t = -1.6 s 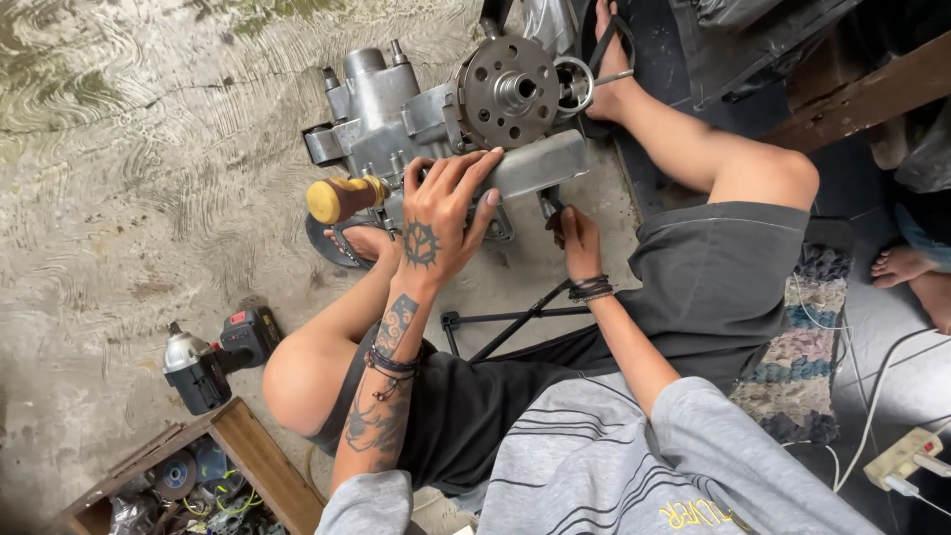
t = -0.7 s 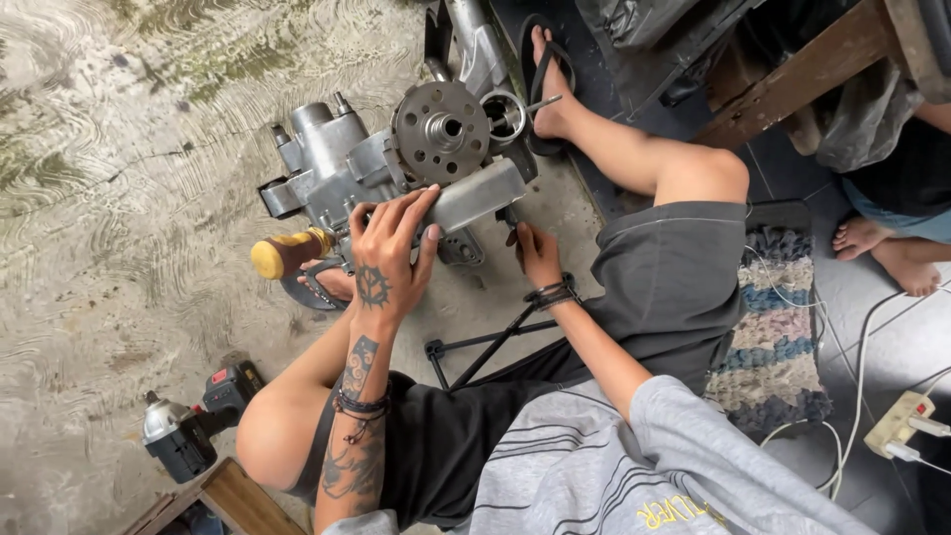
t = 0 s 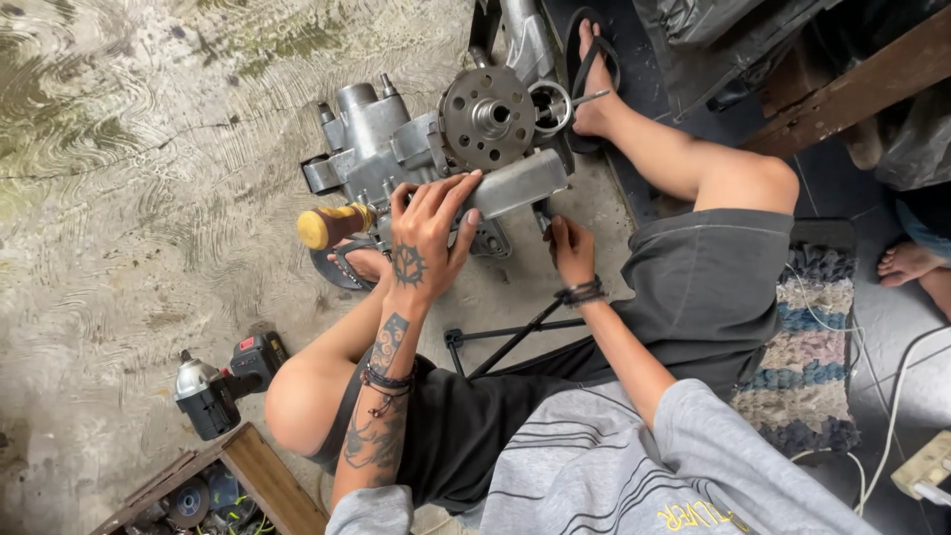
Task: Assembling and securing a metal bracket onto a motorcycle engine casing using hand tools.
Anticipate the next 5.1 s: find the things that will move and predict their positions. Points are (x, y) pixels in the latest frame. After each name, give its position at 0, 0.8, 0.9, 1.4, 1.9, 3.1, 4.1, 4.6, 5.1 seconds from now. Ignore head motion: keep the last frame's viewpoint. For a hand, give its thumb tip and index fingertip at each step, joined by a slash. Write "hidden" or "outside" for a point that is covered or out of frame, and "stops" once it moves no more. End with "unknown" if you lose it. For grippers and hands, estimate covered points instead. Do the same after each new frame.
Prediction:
dark-handled hand tool: (547, 232) (546, 231) (547, 231) (565, 221) (556, 228) (555, 226) (524, 238) (574, 214) (538, 229)
left hand: (474, 205)/(479, 169) (476, 206)/(480, 169) (475, 206)/(480, 169) (478, 206)/(481, 169) (476, 207)/(481, 169) (477, 207)/(480, 169) (469, 214)/(476, 176) (363, 258)/(413, 267) (387, 199)/(399, 214)
right hand: (559, 212)/(543, 240) (558, 214)/(543, 242) (557, 214)/(543, 242) (557, 212)/(555, 223) (547, 218)/(544, 233) (553, 218)/(549, 237) (513, 231)/(512, 230) (569, 207)/(563, 190) (529, 228)/(525, 220)

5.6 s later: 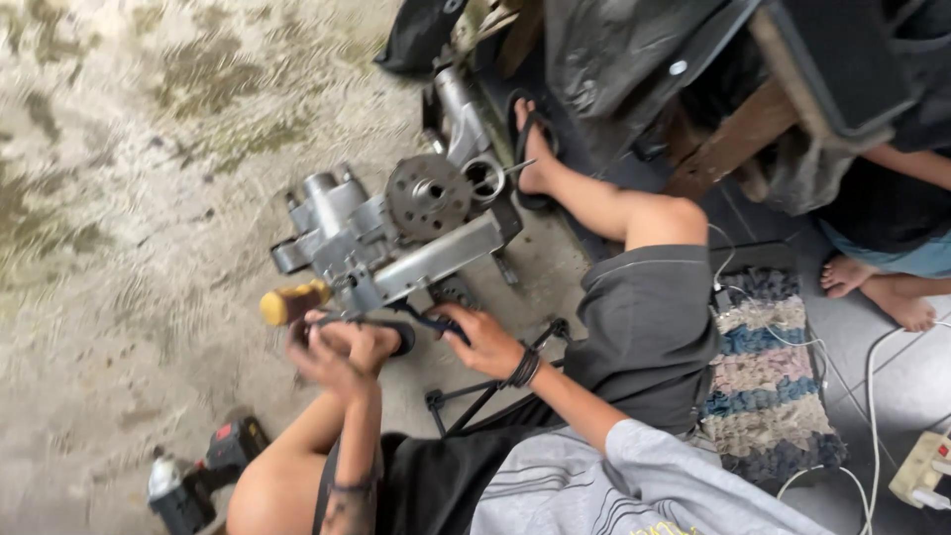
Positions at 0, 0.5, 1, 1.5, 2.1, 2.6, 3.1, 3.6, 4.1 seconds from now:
dark-handled hand tool: (431, 321) (415, 329) (388, 345) (389, 344) (394, 345) (382, 356) (387, 327) (382, 335) (386, 327)
left hand: (316, 335)/(311, 324) (423, 340)/(409, 326) (377, 330)/(372, 314) (380, 330)/(362, 315) (386, 331)/(379, 302) (368, 338)/(368, 323) (386, 333)/(375, 313) (379, 330)/(377, 316) (377, 327)/(371, 311)
right hand: (441, 332)/(427, 312) (454, 359)/(427, 328) (502, 268)/(488, 249) (473, 275)/(462, 250) (470, 268)/(461, 245) (449, 288)/(444, 250) (431, 287)/(416, 259) stops

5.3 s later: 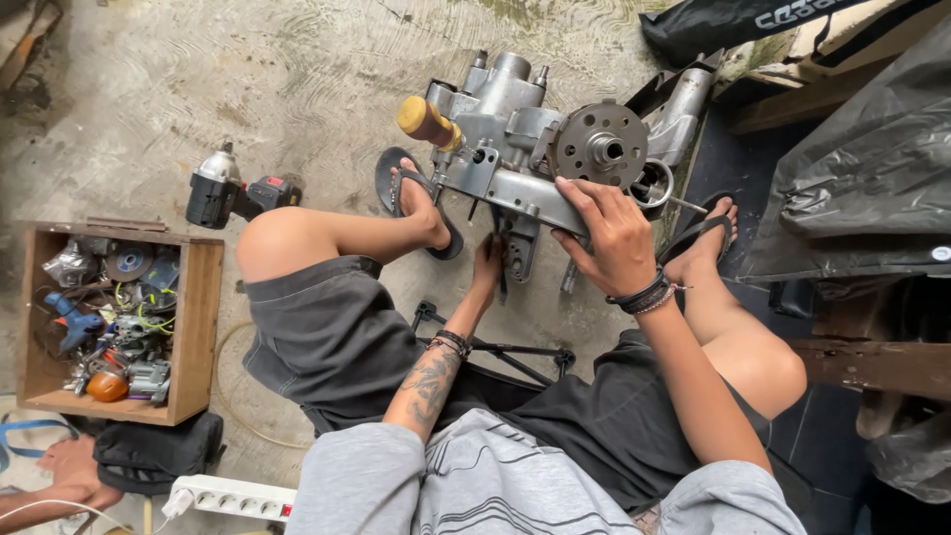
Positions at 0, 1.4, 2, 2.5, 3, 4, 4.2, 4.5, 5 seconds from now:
dark-handled hand tool: (498, 250) (503, 255) (512, 253) (492, 259) (516, 256) (501, 242) (506, 243) (515, 248) (533, 263)
left hand: (496, 233)/(506, 247) (502, 238)/(507, 246) (528, 245)/(526, 248) (494, 247)/(498, 260) (535, 245)/(539, 258) (499, 234)/(492, 226) (514, 237)/(507, 241) (546, 242)/(545, 236) (550, 259)/(539, 282)

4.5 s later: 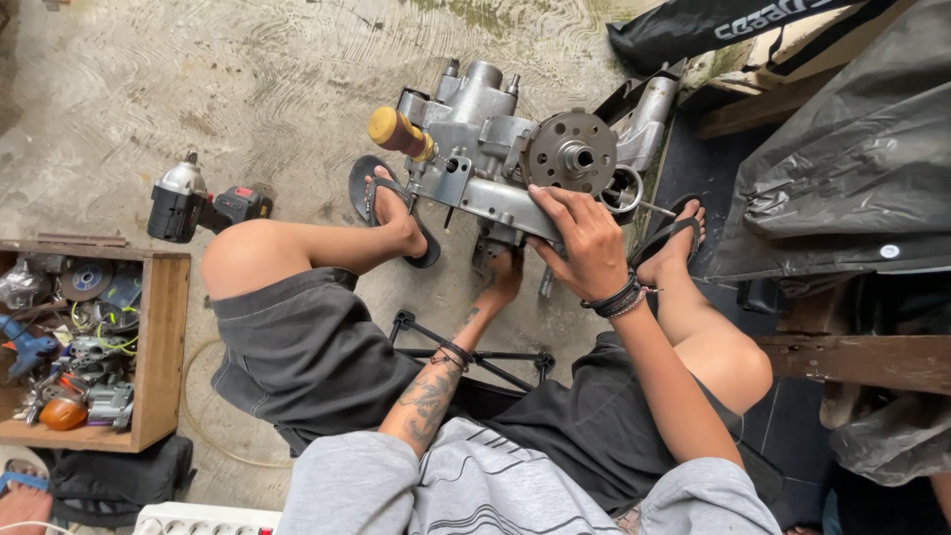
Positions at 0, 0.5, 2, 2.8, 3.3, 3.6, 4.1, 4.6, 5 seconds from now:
dark-handled hand tool: (493, 256) (512, 270) (495, 255) (492, 280) (472, 289) (484, 298) (533, 283) (533, 261) (522, 261)
left hand: (524, 249)/(522, 243) (528, 266)/(518, 289) (488, 227)/(499, 248) (499, 232)/(507, 226) (484, 264)/(491, 259) (499, 263)/(497, 247) (421, 270)/(410, 247) (346, 271)/(309, 267) (338, 263)/(302, 269)
right hand: (530, 234)/(531, 188) (531, 235)/(534, 189) (530, 232)/(530, 185) (529, 232)/(530, 185) (556, 245)/(566, 214) (523, 293)/(528, 279) (527, 282)/(522, 274) (521, 244)/(525, 244) (513, 245)/(518, 247)

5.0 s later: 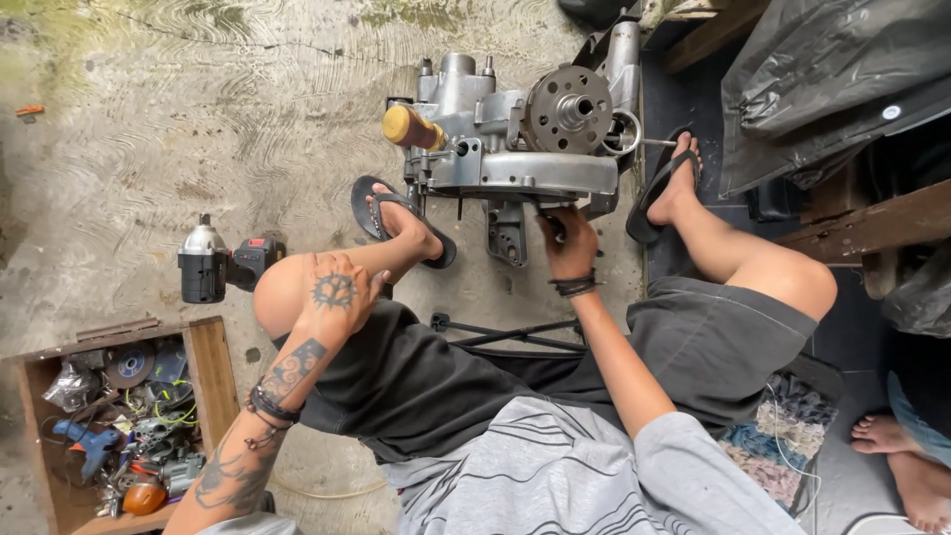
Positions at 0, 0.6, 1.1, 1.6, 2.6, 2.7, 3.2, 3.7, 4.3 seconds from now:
dark-handled hand tool: (553, 226) (564, 229) (526, 220) (525, 216) (545, 229) (555, 219) (546, 221) stops
left hand: (385, 274)/(352, 290) (332, 265)/(311, 264) (437, 225)/(420, 143) (463, 209)/(453, 168) (448, 187)/(452, 166) (447, 188)/(452, 166) (443, 191)/(448, 172) (449, 197)/(444, 178) (440, 195)/(435, 176)
right hand: (540, 214)/(545, 213) (548, 219)/(553, 218) (519, 215)/(523, 211) (515, 208)/(518, 212) (548, 233)/(539, 244) (561, 232)/(544, 243) (547, 217)/(534, 218) (548, 214)/(535, 217) (549, 217)/(533, 225)

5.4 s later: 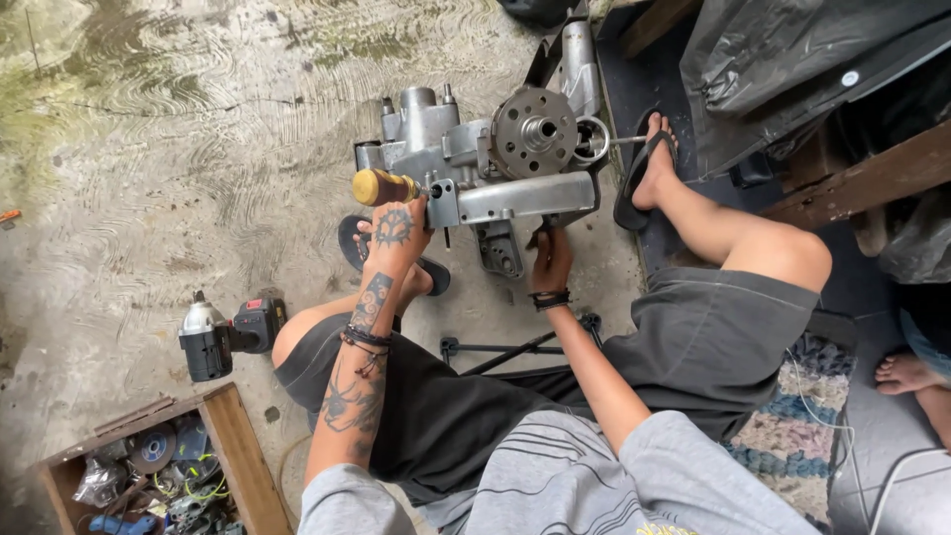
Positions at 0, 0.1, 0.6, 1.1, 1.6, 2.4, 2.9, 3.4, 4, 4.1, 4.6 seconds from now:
dark-handled hand tool: (541, 236) (541, 234) (538, 232) (551, 239) (518, 255) (494, 251) (575, 228) (597, 228) (531, 236) (527, 240) (499, 266)
left hand: (437, 223)/(420, 207) (433, 228)/(417, 207) (444, 220)/(421, 202) (435, 225)/(402, 211) (444, 228)/(427, 213) (442, 223)/(428, 212) (436, 238)/(426, 211) (403, 194)/(397, 189) (437, 191)/(418, 188) (440, 192)/(421, 189) (427, 162)/(436, 160)
right hand: (547, 229)/(538, 221) (547, 233)/(536, 231) (541, 220)/(534, 216) (540, 232)/(542, 243) (508, 245)/(511, 241) (488, 247)/(480, 248) (570, 228)/(571, 221) (580, 218)/(582, 228) (509, 231)/(511, 231) (500, 239)/(504, 242) (468, 244)/(468, 246)

